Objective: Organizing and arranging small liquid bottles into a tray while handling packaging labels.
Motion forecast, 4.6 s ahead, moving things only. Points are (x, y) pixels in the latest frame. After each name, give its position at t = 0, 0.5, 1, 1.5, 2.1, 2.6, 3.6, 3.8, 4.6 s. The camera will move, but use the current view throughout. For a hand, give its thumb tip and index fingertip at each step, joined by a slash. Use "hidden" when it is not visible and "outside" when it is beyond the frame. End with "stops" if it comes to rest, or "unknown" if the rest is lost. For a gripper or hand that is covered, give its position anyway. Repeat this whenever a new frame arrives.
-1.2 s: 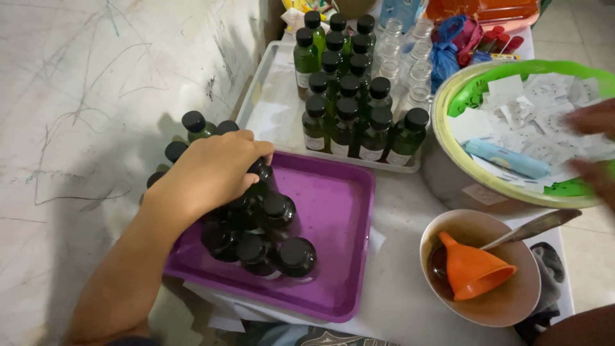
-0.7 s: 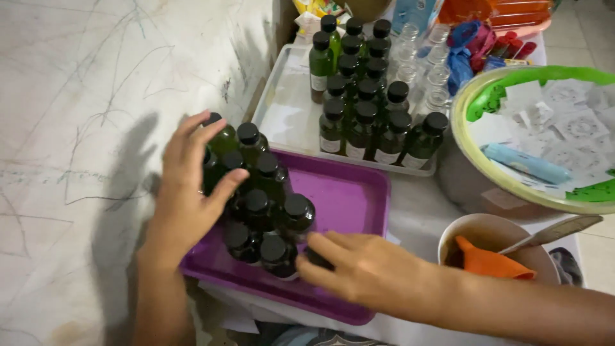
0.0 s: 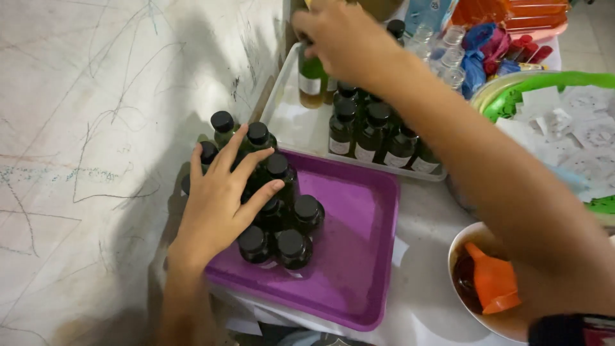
green bottle with black cap and white label: (311, 75) (327, 92) (331, 69) stops
green bottle with black cap and white label: (282, 177) (282, 177) (273, 185) (302, 85) (320, 111) (320, 113) (322, 104) stops
green bottle with black cap and white label: (307, 216) (307, 216) (307, 216) (307, 216) (307, 216) (307, 216) (302, 224) (317, 199) (314, 128)
left hand: (279, 183)/(271, 150) (273, 178)/(271, 149) (254, 171)/(247, 142) (263, 170)/(247, 134) (260, 169)/(249, 136) (261, 169)/(251, 138) (256, 166)/(257, 146) stops
right hand: (317, 48)/(314, 40) (328, 70)/(318, 59) (283, 183)/(271, 172) (292, 62)/(299, 48) (331, 82)/(320, 86) (333, 85)/(318, 93) (314, 227)/(302, 210) (310, 191)/(322, 185) (327, 113)/(311, 114)

